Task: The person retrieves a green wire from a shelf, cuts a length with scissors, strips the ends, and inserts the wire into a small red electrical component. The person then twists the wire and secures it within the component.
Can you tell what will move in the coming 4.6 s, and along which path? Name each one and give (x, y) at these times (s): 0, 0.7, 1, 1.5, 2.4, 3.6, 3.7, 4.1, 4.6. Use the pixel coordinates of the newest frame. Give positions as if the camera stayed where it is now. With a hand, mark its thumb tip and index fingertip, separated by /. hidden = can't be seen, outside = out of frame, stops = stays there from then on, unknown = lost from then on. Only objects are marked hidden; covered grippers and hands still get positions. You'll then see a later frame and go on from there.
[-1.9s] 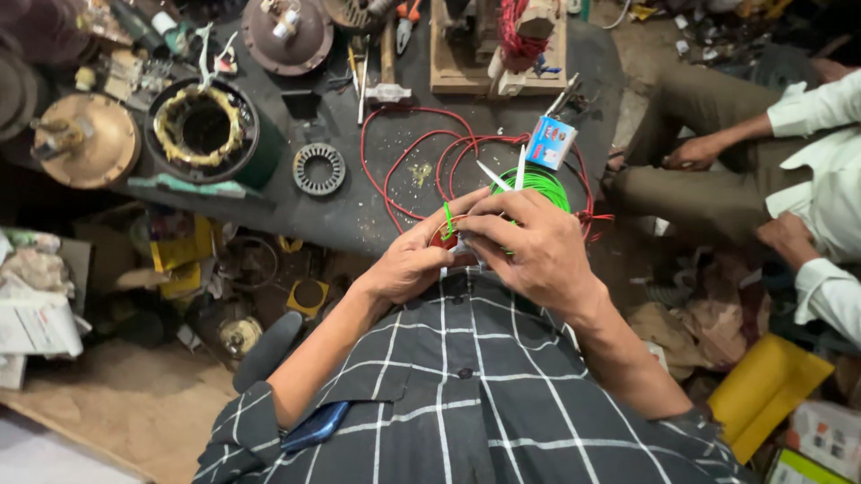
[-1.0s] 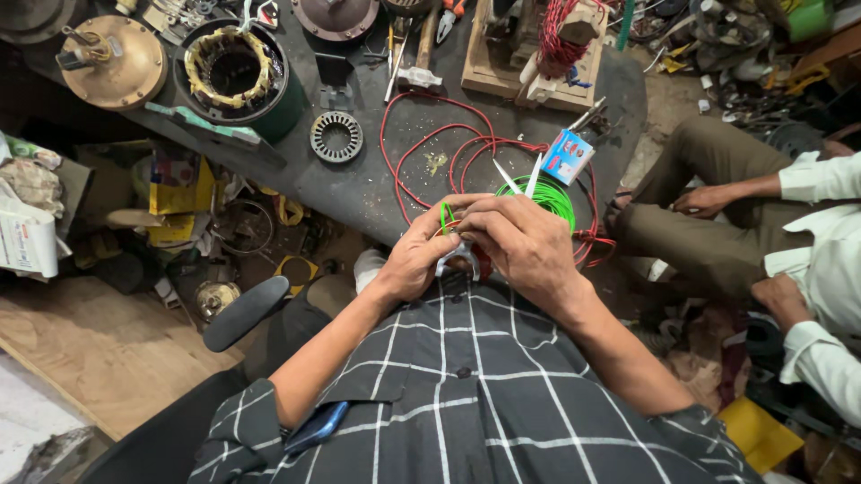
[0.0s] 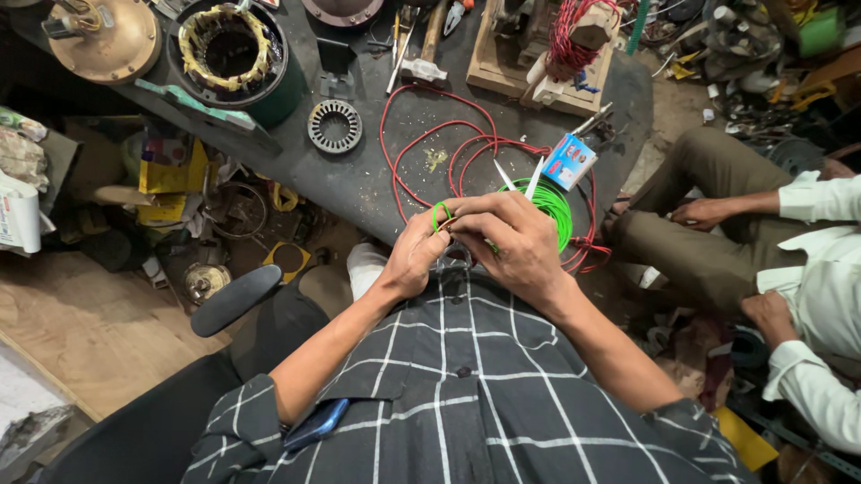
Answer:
small red crescent-shaped electrical component: (451, 242) (443, 246) (437, 246) (452, 225) (462, 215) (435, 209) (432, 205) (412, 208) (402, 208)
short length of green wire: (439, 214) (441, 211) (441, 214) (464, 211) (483, 171) (526, 155) (534, 157) (493, 133) (462, 166)
left hand: (446, 236)/(477, 203) (439, 231)/(472, 198) (435, 224)/(469, 202) (441, 213)/(463, 169) (445, 210)/(459, 153) (415, 199)/(449, 170) (411, 196)/(444, 174) (390, 190)/(424, 173) (388, 195)/(415, 182)
right hand: (458, 235)/(461, 223) (453, 233)/(455, 219) (445, 239)/(449, 221) (464, 239)/(473, 223) (502, 205)/(478, 172) (566, 190)/(528, 166) (591, 185)/(555, 170) (544, 153)/(543, 133) (479, 170)/(482, 138)

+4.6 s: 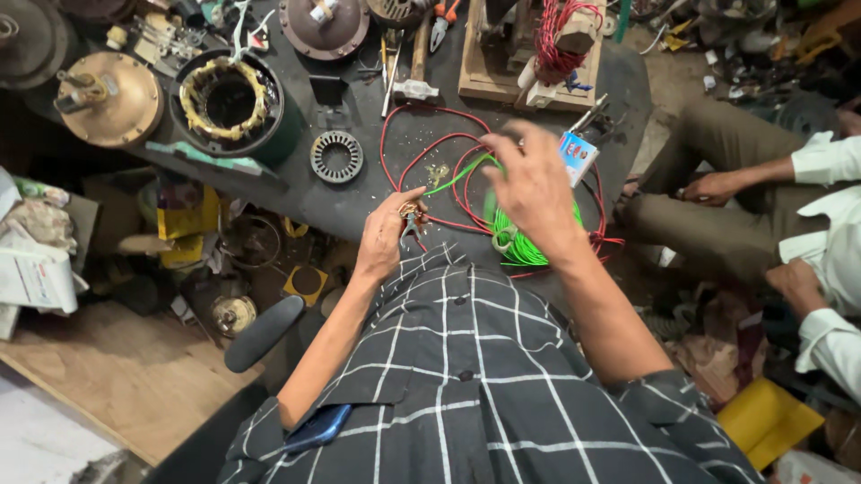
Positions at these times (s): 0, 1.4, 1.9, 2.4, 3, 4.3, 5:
small red crescent-shaped electrical component: (413, 219) (426, 216) (452, 233) hidden hidden (436, 197) (436, 197)
short length of green wire: (467, 169) (449, 188) (435, 197) (430, 186) (405, 167) (439, 172) (427, 176)
metal scissors: (509, 231) (509, 231) (509, 231) (509, 231) (509, 231) (509, 231) (528, 230)
left hand: (397, 208)/(422, 191) (410, 218)/(400, 215) (385, 205)/(375, 201) (406, 208)/(403, 200) (416, 205)/(444, 158) (421, 209)/(439, 146) (406, 176)/(407, 186)
right hand: (485, 173)/(484, 141) (417, 231)/(424, 205) (449, 241)/(462, 217) (419, 209)/(422, 197) (432, 207)/(429, 215) (435, 218)/(440, 208) (504, 265)/(544, 237)

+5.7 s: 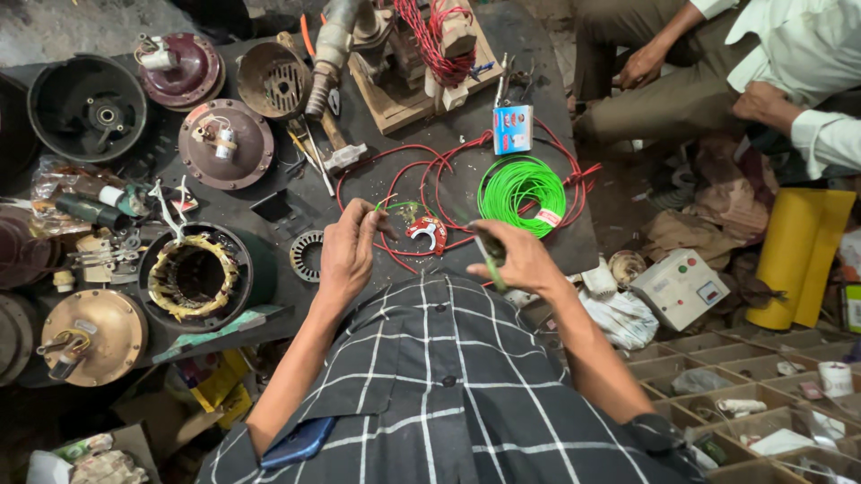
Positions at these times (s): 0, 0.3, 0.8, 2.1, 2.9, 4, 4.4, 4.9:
short length of green wire: (393, 203) (404, 200) (402, 202) (397, 203) (404, 226) (380, 258) stops
metal scissors: (488, 253) (426, 223) (419, 217) (426, 221) (517, 178) (506, 203) stops
left hand: (375, 210)/(380, 217) (387, 212)/(392, 214) (389, 214)/(405, 214) (389, 215)/(403, 222) (418, 258)/(433, 258) (436, 270)/(429, 273) stops
right hand: (471, 270)/(477, 222) (435, 270)/(432, 219) (435, 254)/(431, 214) (443, 268)/(434, 219) (520, 177)/(514, 189) (447, 268)/(444, 255) (439, 244)/(448, 265) (449, 261)/(443, 251)

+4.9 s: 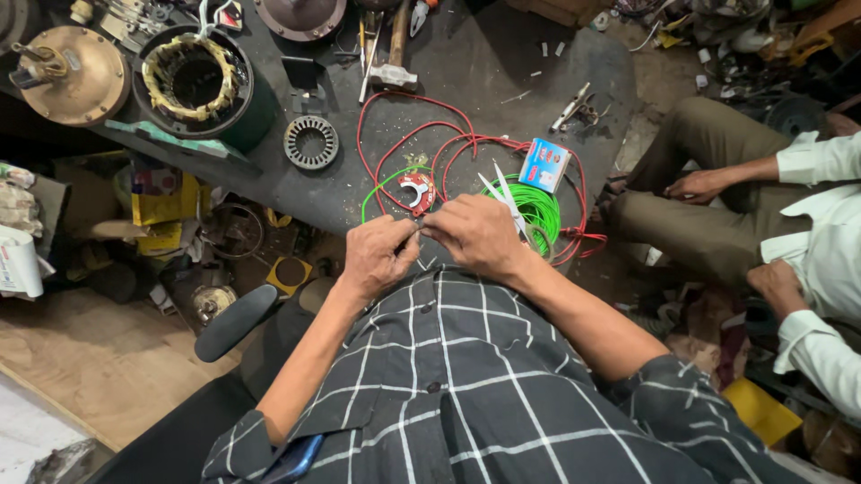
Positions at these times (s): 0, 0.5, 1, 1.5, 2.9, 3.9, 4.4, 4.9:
left hand: (415, 235)/(409, 238) (414, 237)/(411, 236) (425, 241)/(417, 241) (417, 236)/(414, 234) (417, 235)/(414, 233) (421, 234)/(418, 232) (415, 226)/(416, 225) (420, 226)/(421, 218)
right hand: (431, 238)/(431, 225) (436, 251)/(438, 214) (441, 221)/(439, 241) (434, 236)/(441, 227) (439, 235)/(446, 226) (445, 230)/(446, 221) (425, 230)/(423, 217) (430, 221)/(436, 209)

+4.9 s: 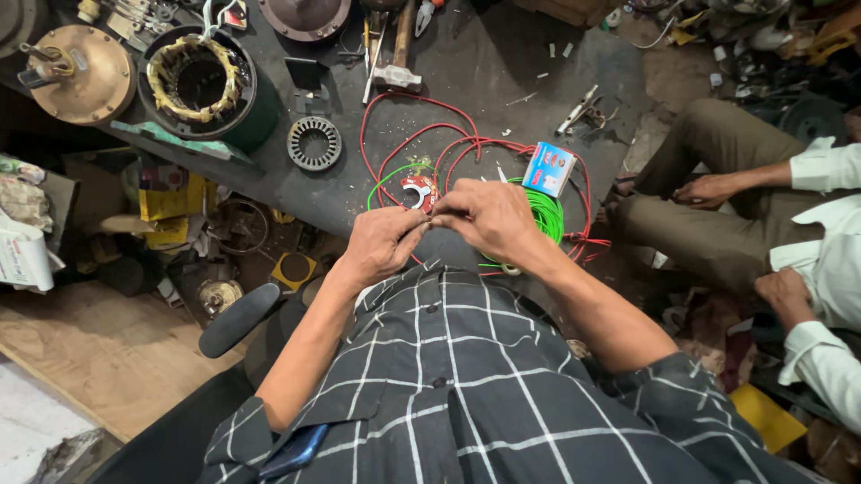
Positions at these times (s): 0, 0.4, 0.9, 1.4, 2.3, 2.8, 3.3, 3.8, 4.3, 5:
small red crescent-shaped electrical component: (420, 192) (420, 192) (429, 201) (437, 207) (443, 213) (437, 215) (426, 194) (420, 180) (415, 183) (423, 195)
short length of green wire: (378, 183) (386, 159) (444, 155) (465, 240) (579, 289) (471, 244) (502, 300) (505, 239) (432, 240) (475, 260)
left hand: (425, 228)/(426, 220) (436, 208)/(434, 202) (465, 198)/(460, 207) (448, 227)/(454, 213) (448, 226)/(474, 184) (432, 240)/(470, 192) (438, 218)/(444, 144) (410, 160)/(445, 153) (396, 164)/(437, 154) (407, 173)/(444, 162)
right hand: (436, 223)/(442, 211) (457, 203)/(458, 199) (476, 199)/(487, 193) (483, 265)/(495, 263) (618, 374)/(604, 392) (588, 321)/(584, 327) (575, 286)/(579, 289) (512, 214)/(522, 205) (449, 202)/(447, 184) (449, 203)/(445, 187)

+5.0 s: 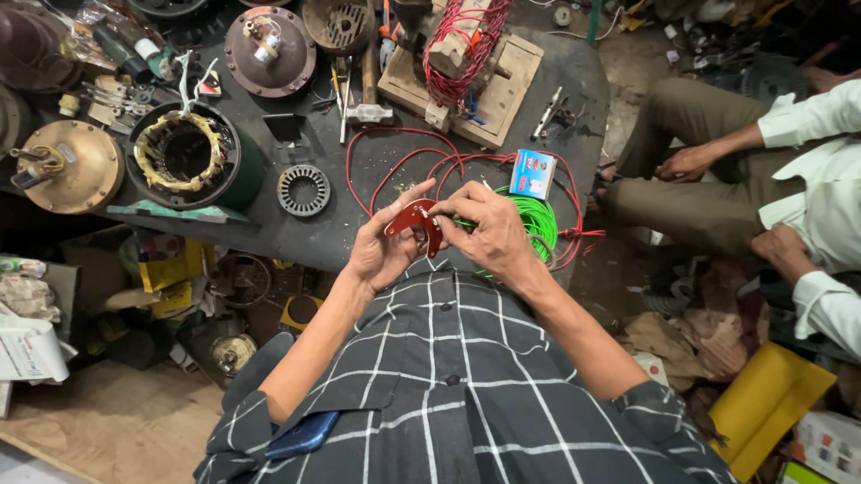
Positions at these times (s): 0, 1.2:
short length of green wire: (478, 273) (456, 260)
left hand: (396, 201)/(429, 182) (411, 218)/(421, 174)

